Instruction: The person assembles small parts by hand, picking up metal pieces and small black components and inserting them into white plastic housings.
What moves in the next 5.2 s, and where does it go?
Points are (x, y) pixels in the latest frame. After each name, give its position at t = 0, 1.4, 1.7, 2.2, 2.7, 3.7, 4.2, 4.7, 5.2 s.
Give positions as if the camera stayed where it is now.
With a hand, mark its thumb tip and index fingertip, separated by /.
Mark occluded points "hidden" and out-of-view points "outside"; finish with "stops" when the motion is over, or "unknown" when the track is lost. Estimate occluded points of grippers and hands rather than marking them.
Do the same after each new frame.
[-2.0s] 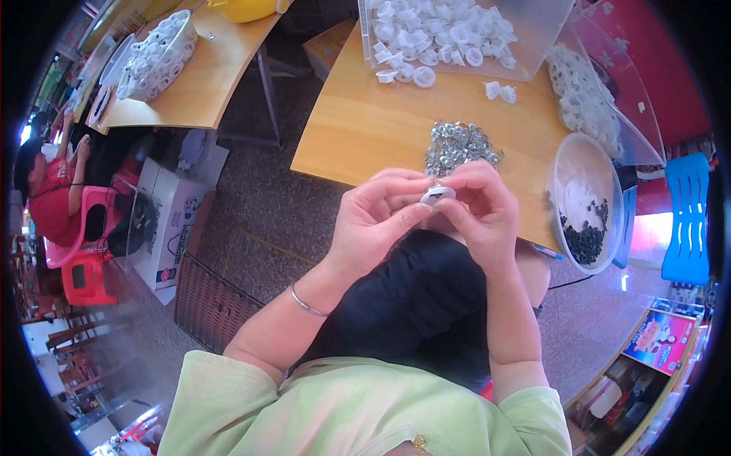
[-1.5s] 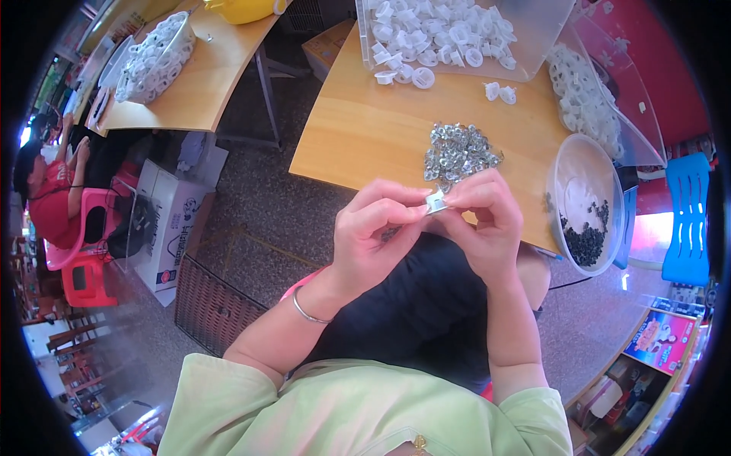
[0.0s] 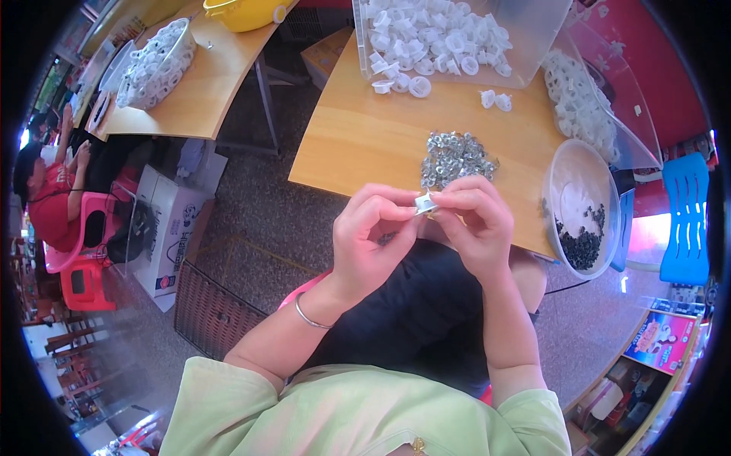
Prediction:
white plastic housing: (488, 99) (434, 172) (414, 193) (409, 190) (403, 185) (410, 192) (411, 192) (416, 195) (417, 195)
small metal piece: hidden hidden hidden hidden (497, 137) (456, 175) (450, 177) stops
left hand: (421, 218)/(418, 212) (396, 188)/(408, 157) (402, 192)/(414, 163) (395, 186)/(410, 170) (386, 178)/(402, 166) (393, 187)/(403, 177) (404, 200)/(410, 165) (412, 209)/(411, 169) (411, 207)/(415, 169)
right hand: (439, 210)/(441, 194) (447, 173)/(446, 146) (443, 196)/(448, 169) (499, 159)/(502, 156) (504, 137)/(507, 133) (469, 173)/(473, 163) (459, 178)/(454, 162) (461, 183)/(462, 174) (463, 181)/(466, 176)

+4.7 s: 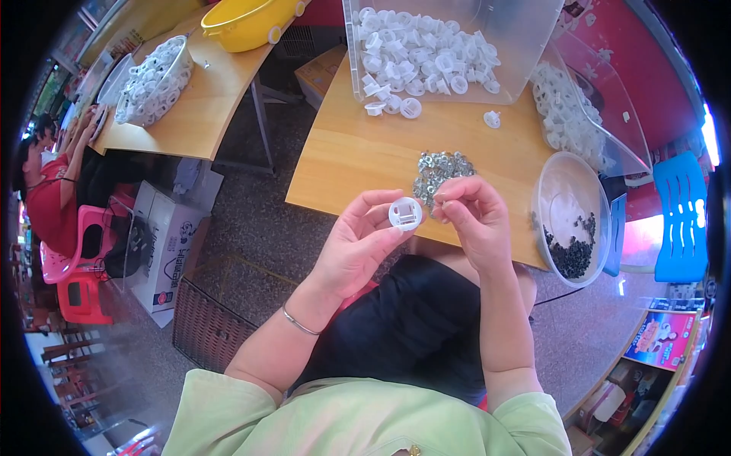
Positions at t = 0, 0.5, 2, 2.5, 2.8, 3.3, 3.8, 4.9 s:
small metal piece: (439, 202) (439, 201) (436, 205) (435, 204) (439, 201) (420, 221) (408, 221) (413, 219)
left hand: (402, 228)/(400, 190) (401, 226)/(405, 190) (391, 213)/(416, 201) (395, 216)/(416, 202) (395, 217)/(416, 203) (394, 215)/(415, 202) (390, 210)/(410, 200) (403, 230)/(409, 206)
right hand: (448, 201)/(449, 193) (449, 200)/(452, 195) (455, 200)/(449, 195) (447, 206)/(438, 191) (448, 201)/(442, 185) (434, 219)/(434, 212) (420, 228)/(417, 218) (414, 227)/(426, 184)

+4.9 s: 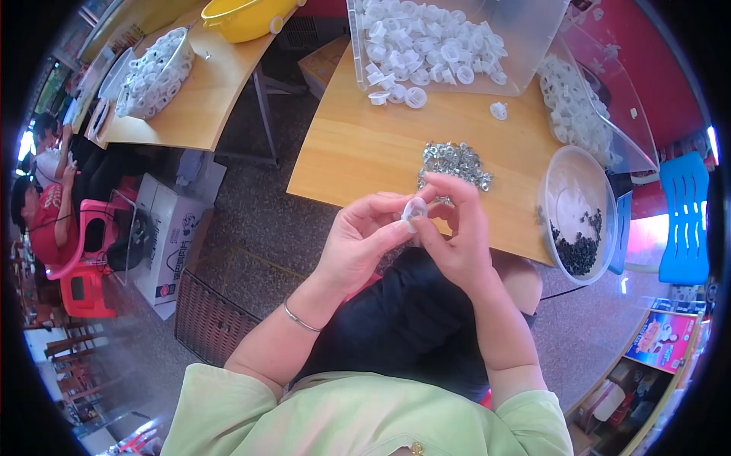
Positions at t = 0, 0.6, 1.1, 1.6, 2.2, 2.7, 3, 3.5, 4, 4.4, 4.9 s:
small metal piece: (417, 211) (414, 209) (415, 208) (411, 204) (400, 210) (400, 211) (400, 212) (400, 213) (402, 214) (407, 207) (415, 207)
left hand: (407, 222)/(414, 197) (400, 213)/(412, 191) (395, 201)/(406, 191) (406, 211)/(413, 187) (400, 213)/(409, 194) (402, 214)/(412, 197) (403, 214)/(413, 198) (403, 216)/(410, 199) (404, 218)/(411, 202) (403, 213)/(415, 194) (398, 204)/(412, 186)
right hand: (418, 219)/(431, 175) (424, 210)/(414, 184) (431, 201)/(422, 188) (423, 208)/(420, 190) (410, 223)/(404, 192) (410, 224)/(404, 197) (410, 224)/(404, 196) (410, 226)/(404, 196) (410, 226)/(404, 198) (416, 219)/(409, 188) (429, 208)/(417, 180)

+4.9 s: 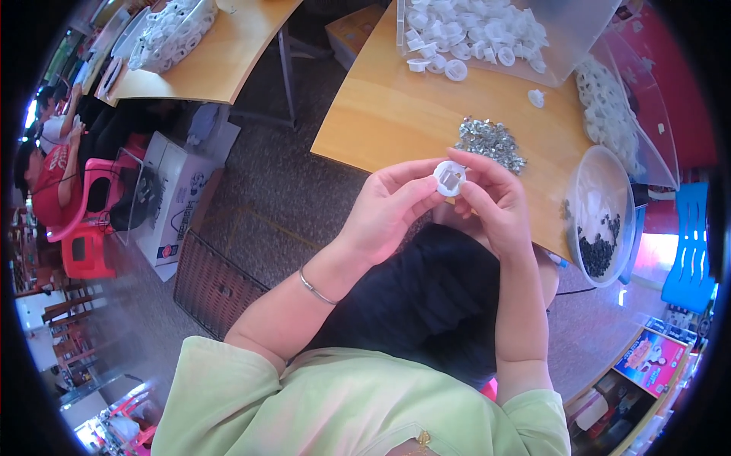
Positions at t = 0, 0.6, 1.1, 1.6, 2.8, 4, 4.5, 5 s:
white plastic housing: (449, 179) (447, 181) (444, 188) (448, 187) (448, 190) (441, 193) (443, 181) (428, 185)
left hand: (434, 174)/(450, 158) (435, 177)/(447, 161) (442, 186)/(447, 170) (438, 186)/(445, 166) (437, 194)/(449, 170) (436, 192)/(445, 173) (441, 193)/(448, 165) (424, 174)/(430, 169)
right hand: (465, 184)/(455, 152) (467, 180)/(457, 158) (464, 188)/(452, 166) (465, 188)/(454, 165) (456, 191)/(464, 182) (451, 198)/(457, 185) (457, 194)/(460, 171) (633, 196)/(632, 190)

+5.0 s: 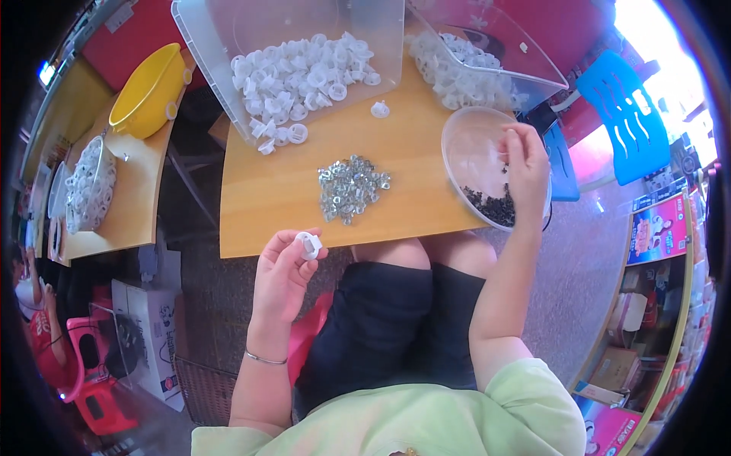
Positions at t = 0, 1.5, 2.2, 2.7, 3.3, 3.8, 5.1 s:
white plastic housing: (307, 244) (327, 245) stops
left hand: (300, 237)/(303, 231) (310, 240)/(325, 224) (314, 248)/(328, 230) (314, 247)/(326, 236) stops
right hand: (510, 132)/(507, 128) (397, 181)/(395, 172) (356, 221)/(344, 204) (357, 217)/(347, 208) (358, 212)/(355, 202) (359, 201)/(355, 195) (357, 208)/(354, 200)

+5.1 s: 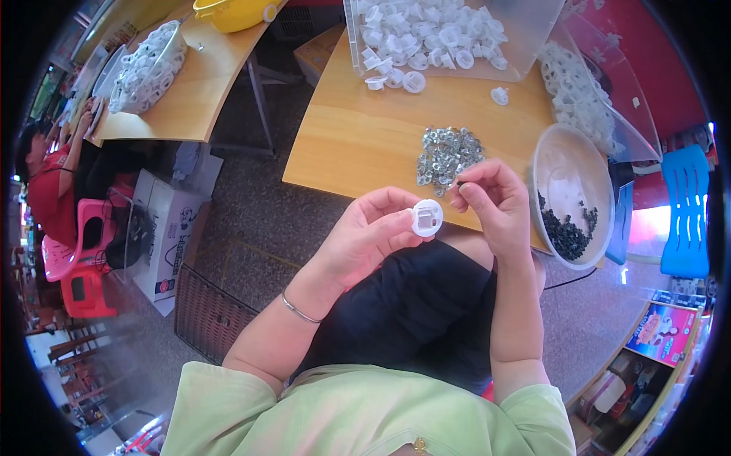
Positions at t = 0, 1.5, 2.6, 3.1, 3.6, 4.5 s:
small black component: (459, 184) (425, 208) (424, 202) (425, 200) (426, 209) hidden
left hand: (410, 210)/(424, 202) (412, 208)/(423, 205) (412, 205)/(418, 195) (407, 197)/(414, 199) (414, 206)/(416, 206) (421, 229)/(419, 199)
right hand: (466, 185)/(466, 176) (435, 210)/(442, 204) (434, 194)/(434, 189) (434, 191)/(439, 194) (431, 200)/(441, 201) (438, 215)/(444, 201)

